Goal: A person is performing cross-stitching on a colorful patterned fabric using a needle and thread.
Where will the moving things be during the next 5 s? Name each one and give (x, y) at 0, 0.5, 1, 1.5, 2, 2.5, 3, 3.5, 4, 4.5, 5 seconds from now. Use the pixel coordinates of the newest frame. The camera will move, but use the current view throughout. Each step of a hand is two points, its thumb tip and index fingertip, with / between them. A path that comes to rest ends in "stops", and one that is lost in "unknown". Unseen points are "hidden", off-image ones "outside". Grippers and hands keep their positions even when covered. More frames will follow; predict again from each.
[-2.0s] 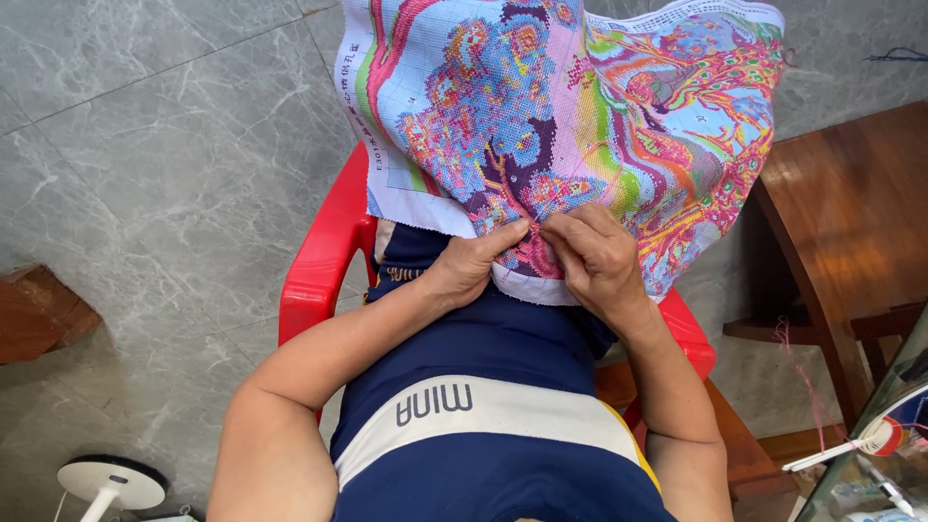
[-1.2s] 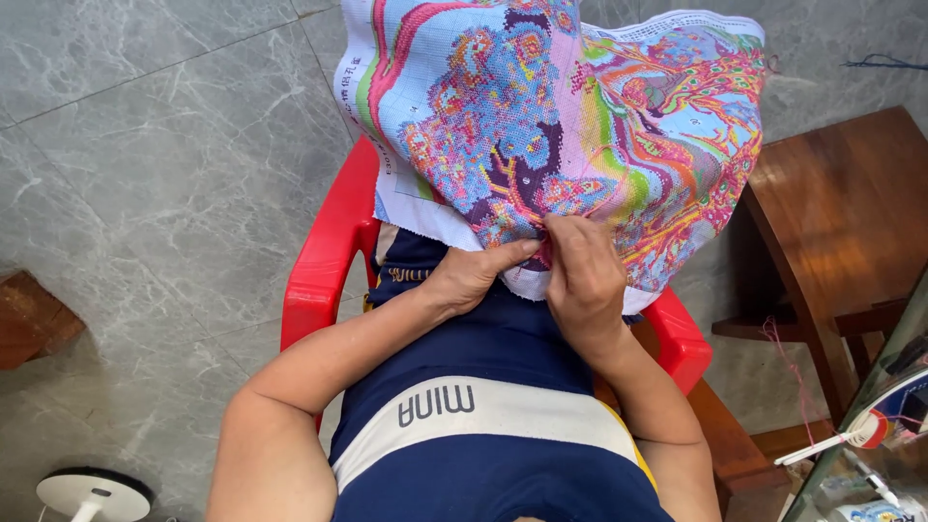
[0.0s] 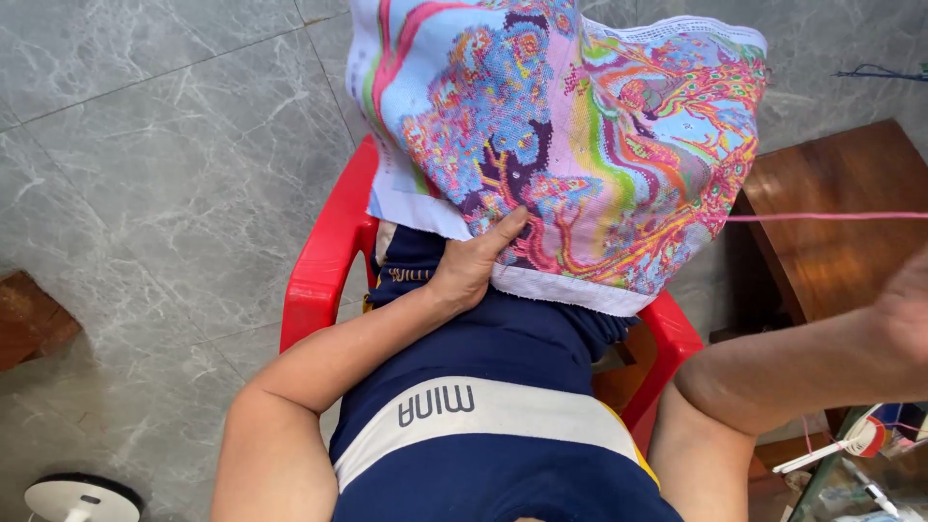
needle with pink thread: (856, 216) (586, 210) (550, 230) (547, 229) (547, 229) (546, 229) (556, 223) (531, 214) (537, 219) stops
left hand: (522, 219)/(514, 201) (532, 243)/(530, 217) (534, 234)/(533, 207) (534, 239)/(526, 210) (525, 241)/(523, 219) (539, 232)/(537, 217) (541, 250)/(538, 218) (537, 238)/(529, 199) (520, 218)/(522, 213) (519, 239)/(520, 222) (524, 238)/(524, 212)
right hand: (860, 210)/(871, 177) (607, 216)/(595, 210) (557, 238)/(552, 230) (557, 236)/(549, 231) (554, 231)/(549, 227) (553, 230)/(548, 225) (561, 228)/(550, 222) (533, 214)/(534, 212) unknown

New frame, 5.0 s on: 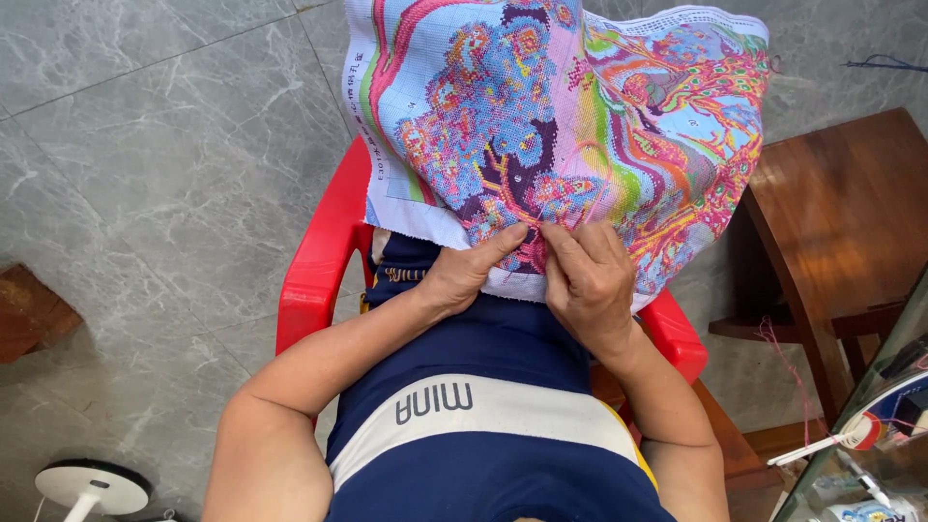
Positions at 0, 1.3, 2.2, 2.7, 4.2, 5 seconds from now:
needle with pink thread: (539, 225) (546, 222) (583, 229) (853, 251) (546, 226) (539, 226)
left hand: (522, 239)/(522, 211) (534, 253)/(535, 224) (513, 216)/(515, 207) (507, 217)/(505, 211) (518, 243)/(522, 225) (521, 234)/(515, 205)
right hand: (553, 237)/(544, 229) (552, 230)/(545, 218) (632, 212)/(641, 217) outside/(921, 292) (557, 237)/(547, 228) (548, 234)/(543, 229)

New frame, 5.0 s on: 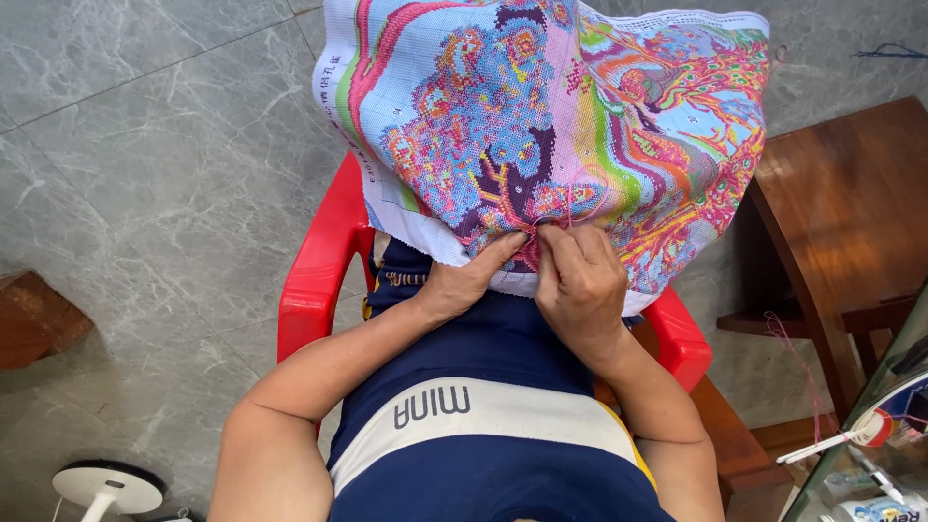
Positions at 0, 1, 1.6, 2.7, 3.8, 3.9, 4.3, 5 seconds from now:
colorful cross-stitch fabric: (554, 141) (561, 137) (557, 139) (550, 143) (559, 139) (556, 142) (571, 147) (577, 137)
needle with pink thread: (538, 226) (541, 225) (535, 230) (533, 231) (541, 229) (546, 241) (650, 255) (576, 252)
left hand: (519, 235)/(513, 206) (512, 233)/(518, 214) (528, 230)/(536, 213) (530, 225)/(537, 212) (526, 261)/(527, 232) (529, 260)/(529, 224) (539, 256)/(537, 229) (555, 263)/(549, 226)
right hand: (547, 234)/(542, 229) (547, 226)/(541, 224) (540, 228)/(540, 227) (534, 231)/(537, 227) (546, 226)/(542, 223) (554, 240)/(551, 238) (648, 258)/(657, 247) (586, 250)/(586, 245)

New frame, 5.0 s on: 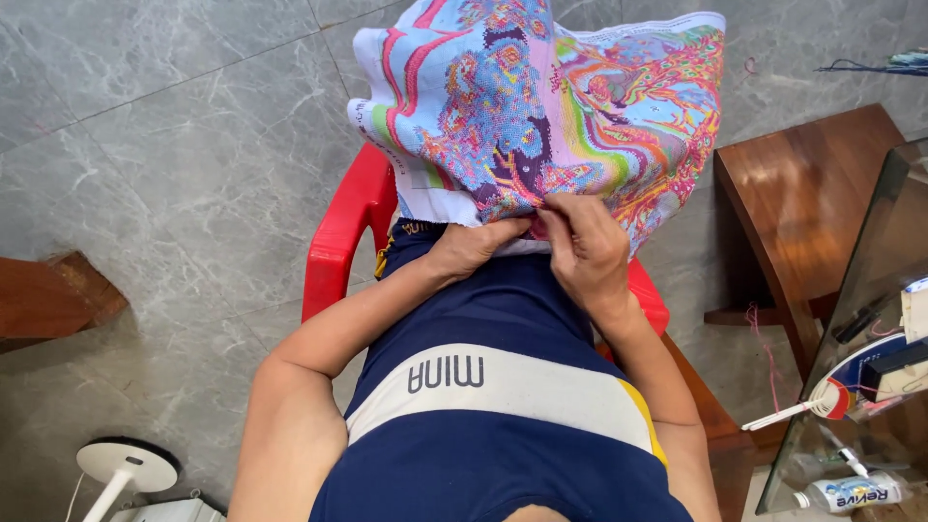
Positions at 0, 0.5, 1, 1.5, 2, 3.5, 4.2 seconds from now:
needle with pink thread: (538, 209) (533, 196) (626, 90) (788, 60) (544, 196) (522, 188) (517, 186)
left hand: (528, 225)/(524, 196) (533, 223)/(528, 194) (510, 201)/(513, 191) (502, 200)/(505, 193) (503, 203)/(505, 195) (510, 189)/(510, 187) (515, 192)/(522, 190)
right hand: (546, 208)/(545, 203) (540, 191)/(543, 192) (629, 90)/(631, 88) (887, 27)/(873, 21) (557, 193)/(551, 189) (531, 186)/(525, 184) (523, 184)/(521, 182)

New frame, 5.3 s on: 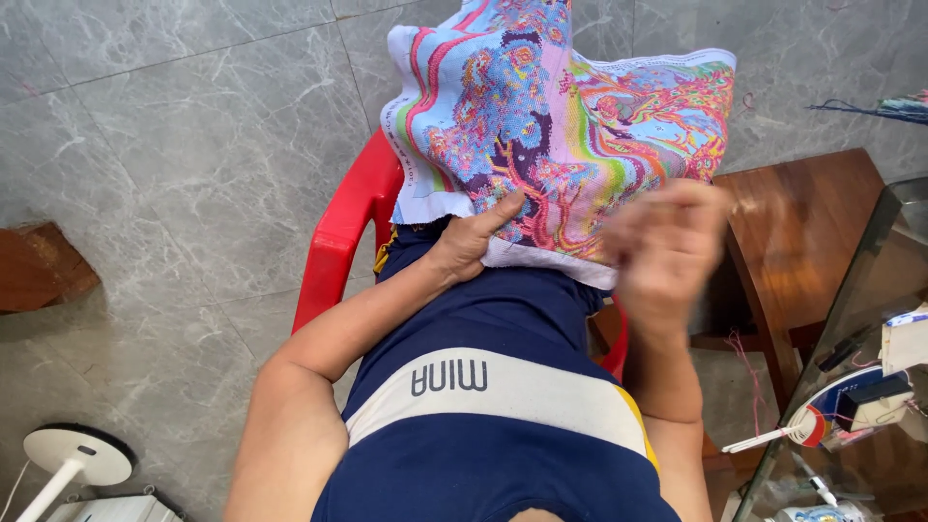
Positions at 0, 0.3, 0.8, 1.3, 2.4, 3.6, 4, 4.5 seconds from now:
needle with pink thread: (638, 207) (823, 269) (583, 195) (539, 206) (545, 198) stops
right hand: (653, 223)/(665, 206) outside/(906, 335) (598, 211)/(590, 187) (559, 230)/(545, 204) (555, 205)/(547, 198) (553, 197)/(547, 194) stops

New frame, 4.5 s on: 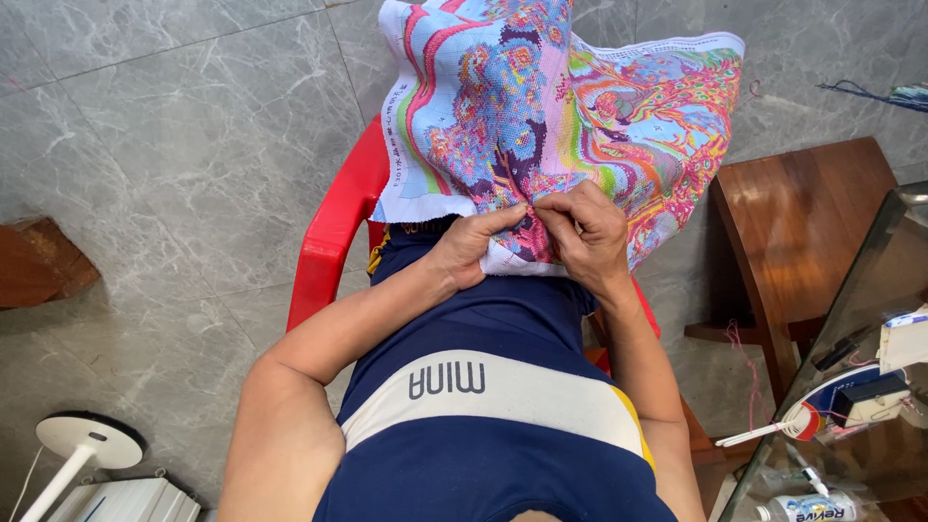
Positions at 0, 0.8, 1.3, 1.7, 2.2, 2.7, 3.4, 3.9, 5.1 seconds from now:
colorful cross-stitch fabric: (560, 135) (551, 141) (548, 144) (552, 141) (530, 163) (559, 239) (513, 213) (518, 201) (512, 204)
needle with pink thread: (532, 207) (523, 209) hidden hidden hidden hidden (550, 297) (532, 276) (661, 280)
left hand: (530, 207)/(536, 205) (529, 231)/(526, 208) (498, 195)/(509, 192) (508, 176)/(525, 182) (430, 185)/(440, 158) (507, 262)/(525, 233) (498, 272)/(502, 236) (500, 275)/(502, 234) (511, 288)/(520, 238)
right hand: (540, 207)/(536, 203) (524, 207)/(525, 203) (854, 76)/(838, 62) (511, 256)/(530, 216) (562, 306)/(533, 282) (608, 359)/(591, 336) (541, 343)/(544, 308) (542, 282)/(534, 275) (716, 290)/(720, 292)

